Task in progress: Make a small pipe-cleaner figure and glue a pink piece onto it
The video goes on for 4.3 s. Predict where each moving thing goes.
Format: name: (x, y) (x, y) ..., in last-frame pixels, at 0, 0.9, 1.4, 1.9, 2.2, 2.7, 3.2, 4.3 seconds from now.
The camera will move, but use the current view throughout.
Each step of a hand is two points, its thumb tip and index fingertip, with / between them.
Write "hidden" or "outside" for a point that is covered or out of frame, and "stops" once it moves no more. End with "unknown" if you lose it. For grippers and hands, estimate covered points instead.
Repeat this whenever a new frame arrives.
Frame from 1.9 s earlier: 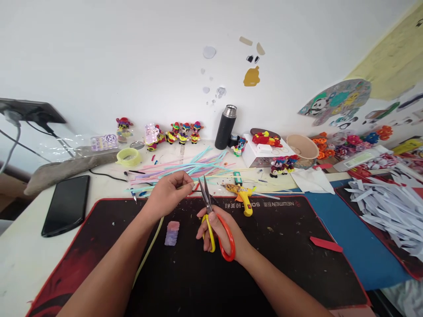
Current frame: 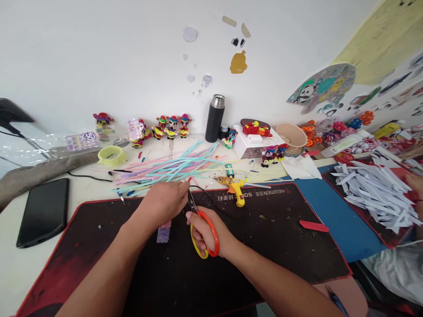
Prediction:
red and yellow scissors: (198, 218) (201, 223) (220, 219) (234, 212) (223, 210) (223, 211) (224, 213) (221, 218)
left hand: (185, 191)/(183, 194) (178, 183)/(178, 187) (184, 187)/(182, 190) (180, 181)/(181, 180) (183, 200)/(187, 195) (199, 203)/(202, 199) (197, 196)/(200, 199) (183, 201)/(184, 195)
right hand: (183, 211)/(190, 222) (192, 218)/(190, 228) (212, 215)/(209, 223) (221, 212)/(223, 215) (224, 219)/(222, 207) (226, 219)/(225, 208) (226, 222)/(224, 207) (219, 223)/(217, 214)

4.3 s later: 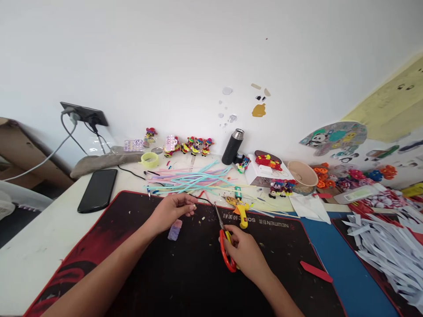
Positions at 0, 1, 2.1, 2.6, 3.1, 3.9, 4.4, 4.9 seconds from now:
red and yellow scissors: (223, 233) (215, 244) (213, 245) (213, 246) (212, 248) (212, 248) (215, 247) (229, 239)
tiny pale pipe-cleaner piece: (195, 205) (192, 207) (195, 207) (196, 206) (195, 208) (194, 209) (193, 209) (184, 204)
left hand: (197, 207)/(197, 203) (197, 210)/(191, 207) (198, 209)/(193, 206) (197, 206)/(195, 203) (195, 209)/(191, 213) (193, 212)/(189, 215) (192, 211)/(188, 214) (185, 205)/(180, 208)
right hand: (221, 236)/(220, 229) (215, 246)/(208, 245) (206, 247)/(205, 244) (204, 247)/(205, 245) (201, 250)/(203, 247) (201, 251)/(203, 248) (209, 249)/(206, 245) (221, 241)/(223, 239)

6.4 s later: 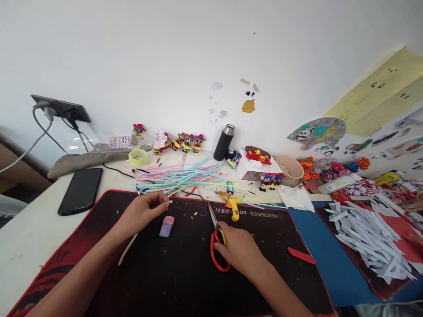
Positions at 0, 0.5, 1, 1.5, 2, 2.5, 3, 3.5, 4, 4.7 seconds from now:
red and yellow scissors: (217, 231) (219, 229) (212, 239) (208, 235) (201, 237) stops
tiny pale pipe-cleaner piece: (170, 202) (171, 203) (177, 205) (182, 206) stops
left hand: (171, 203)/(166, 208) (171, 204)/(168, 208) (178, 205)/(174, 209) (184, 207)/(178, 210) stops
right hand: (218, 243)/(218, 228) (215, 232)/(214, 230) (211, 239)/(207, 241) (225, 231)/(198, 237) (198, 241)/(192, 240) (194, 242)/(190, 241) stops

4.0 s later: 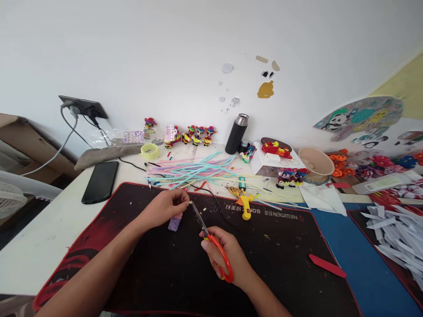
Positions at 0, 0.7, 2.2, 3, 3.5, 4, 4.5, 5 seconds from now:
red and yellow scissors: (209, 238) (209, 237) (223, 226) (222, 226) (222, 224) (216, 219) (216, 198) (214, 205)
tiny pale pipe-cleaner piece: (190, 203) (190, 202) (151, 182) (161, 172) (167, 166) (184, 164) (171, 159) (177, 166)
left hand: (190, 204)/(187, 206) (191, 204)/(186, 206) (156, 182)/(155, 183) (179, 184)/(180, 185) (173, 173)/(169, 172) (186, 166)/(181, 172) (176, 161)/(180, 164) (183, 165)/(186, 171)
right hand: (200, 240)/(199, 237) (200, 241)/(199, 238) (217, 226)/(212, 224) (216, 226)/(212, 223) (216, 225)/(212, 223) (209, 219)/(207, 218) (209, 197)/(208, 197) (208, 203)/(206, 202)

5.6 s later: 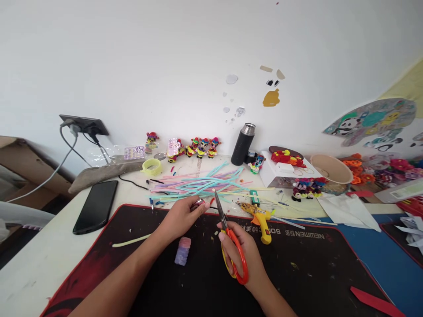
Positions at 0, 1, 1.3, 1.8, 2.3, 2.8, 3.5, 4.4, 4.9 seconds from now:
red and yellow scissors: (226, 232) (219, 242) stops
left hand: (210, 202)/(195, 212) (202, 202)/(192, 212) stops
right hand: (220, 231)/(216, 227) (210, 244)/(207, 237) (209, 244)/(206, 238) (209, 244)/(207, 238) (211, 246)/(206, 239) (211, 246)/(206, 239) (210, 245)/(206, 239) stops

